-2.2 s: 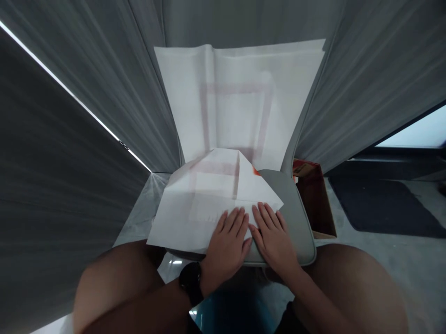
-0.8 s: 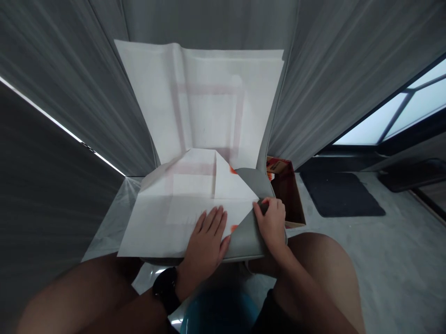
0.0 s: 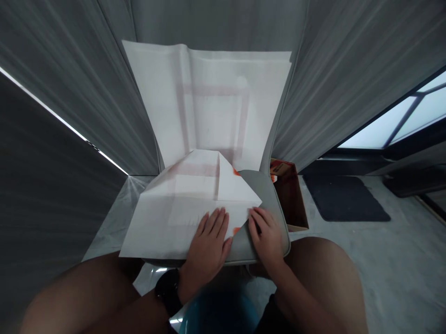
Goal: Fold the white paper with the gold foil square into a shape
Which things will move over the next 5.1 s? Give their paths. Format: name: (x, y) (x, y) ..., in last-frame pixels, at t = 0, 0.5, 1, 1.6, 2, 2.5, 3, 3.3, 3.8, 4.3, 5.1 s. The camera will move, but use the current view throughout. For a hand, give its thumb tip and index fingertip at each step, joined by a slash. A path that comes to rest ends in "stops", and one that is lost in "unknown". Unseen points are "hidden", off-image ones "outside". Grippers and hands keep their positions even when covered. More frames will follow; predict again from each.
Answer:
left hand: (230, 237)/(229, 216) (228, 237)/(229, 215) (227, 236)/(229, 213) (229, 236)/(228, 212) (230, 236)/(228, 213) (229, 235)/(228, 212) (228, 235)/(227, 212) (229, 236)/(226, 212) (221, 230)/(226, 213) (219, 230)/(226, 214) (228, 233)/(233, 216)
right hand: (252, 218)/(248, 211) (248, 223)/(244, 210) (240, 226)/(242, 206) (239, 226)/(240, 205) (239, 225)/(239, 205) (240, 223)/(241, 203) (245, 229)/(241, 210) (243, 232)/(239, 215) (234, 248)/(228, 227) (222, 267)/(216, 246) (255, 264)/(251, 243)

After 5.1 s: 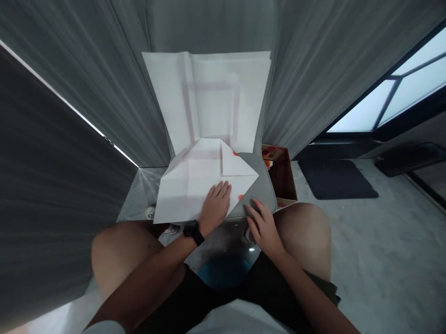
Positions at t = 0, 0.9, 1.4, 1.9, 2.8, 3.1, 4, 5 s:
folded white paper with gold foil square and orange border: (202, 181) (210, 181) (213, 183) (210, 183) (219, 179) stops
left hand: (229, 198)/(232, 187) (233, 194)/(234, 183) (220, 197)/(225, 187) (174, 217)/(172, 230) (197, 203)/(201, 201) (207, 206)/(209, 196) (206, 205)/(208, 191) (206, 206)/(208, 191)
right hand: (249, 218)/(246, 204) (235, 229)/(231, 216) (240, 228)/(234, 213) (234, 223)/(226, 210) (214, 198)/(214, 202) (216, 195)/(218, 198) (212, 204)/(207, 191) (213, 202)/(207, 192)

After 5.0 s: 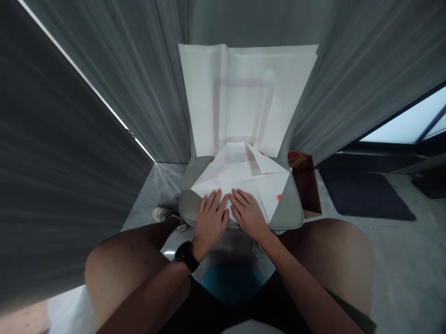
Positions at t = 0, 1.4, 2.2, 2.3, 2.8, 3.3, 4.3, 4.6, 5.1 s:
left hand: (226, 210)/(229, 195) (212, 213)/(213, 196) (208, 210)/(212, 196) (208, 210)/(212, 195) (210, 210)/(212, 196) (200, 203)/(200, 191) (195, 189)/(195, 183) stops
right hand: (233, 207)/(226, 195) (232, 206)/(227, 195) (218, 230)/(217, 210) (223, 236)/(222, 214) (236, 241)/(230, 223) (218, 219)/(217, 203) (221, 181)/(214, 168) (224, 182)/(218, 176) (221, 186)/(220, 179)

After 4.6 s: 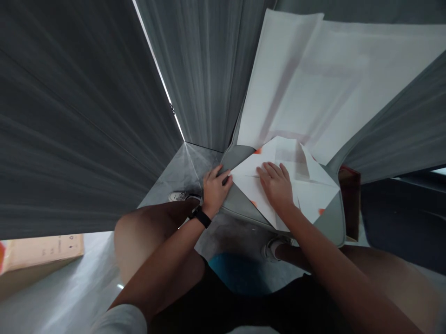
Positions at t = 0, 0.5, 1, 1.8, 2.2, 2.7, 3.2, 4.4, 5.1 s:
folded white paper with gold foil square and orange border: (286, 182) (288, 186) (288, 193) (294, 201) stops
left hand: (230, 175)/(231, 171) (230, 174)/(231, 171) (234, 196)/(235, 190) (236, 196)/(233, 195) (235, 194)/(232, 195) (243, 201)/(239, 203) (248, 206)/(242, 203) (248, 203)/(240, 203) (247, 203)/(239, 203)
right hand: (262, 177)/(256, 169) (258, 179)/(256, 172) (260, 194)/(259, 183) (260, 199)/(261, 189) (259, 201)/(258, 190) (254, 222)/(249, 207) (255, 225)/(252, 207) (268, 232)/(273, 211) (268, 231)/(275, 211)

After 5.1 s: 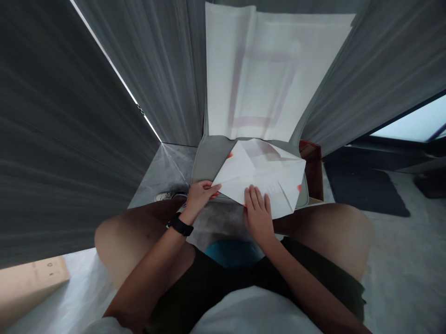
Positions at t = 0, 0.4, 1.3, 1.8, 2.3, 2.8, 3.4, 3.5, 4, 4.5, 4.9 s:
left hand: (224, 185)/(217, 188) (224, 185)/(218, 189) (223, 187)/(219, 188) (221, 187)/(219, 187) (220, 187)/(220, 186) (227, 190)/(227, 196) (237, 186)/(235, 191) (239, 187)/(235, 192) (239, 189)/(234, 191) (228, 176)/(225, 182) (230, 181)/(227, 185)
right hand: (247, 207)/(248, 188) (246, 207)/(248, 188) (246, 208)/(248, 188) (246, 208)/(248, 188) (246, 208)/(248, 188) (246, 209)/(247, 188) (242, 235)/(235, 233) (249, 221)/(241, 221) (269, 207)/(268, 211) (286, 210)/(284, 217) (269, 190)/(268, 182)

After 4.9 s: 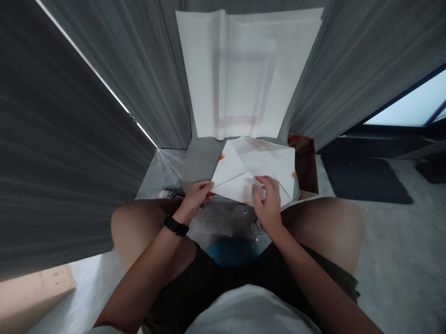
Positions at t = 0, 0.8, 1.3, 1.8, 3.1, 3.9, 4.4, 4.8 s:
folded white paper with gold foil square and orange border: (254, 172) (253, 170) (246, 175) (242, 172) (254, 189) (260, 191) (266, 194) (279, 204)
left hand: (218, 182)/(216, 186) (221, 186)/(217, 188) (211, 183)/(206, 184) (210, 178)/(199, 173) (215, 215)/(213, 213) (227, 229)/(226, 213) (225, 191)/(235, 185) (232, 196)/(239, 195)
right hand: (255, 188)/(255, 180) (240, 181)/(239, 169) (283, 153)/(278, 147) (272, 164)/(265, 161) (302, 205)/(298, 199) (292, 219)/(283, 209) (306, 215)/(296, 207) (330, 212)/(317, 207)

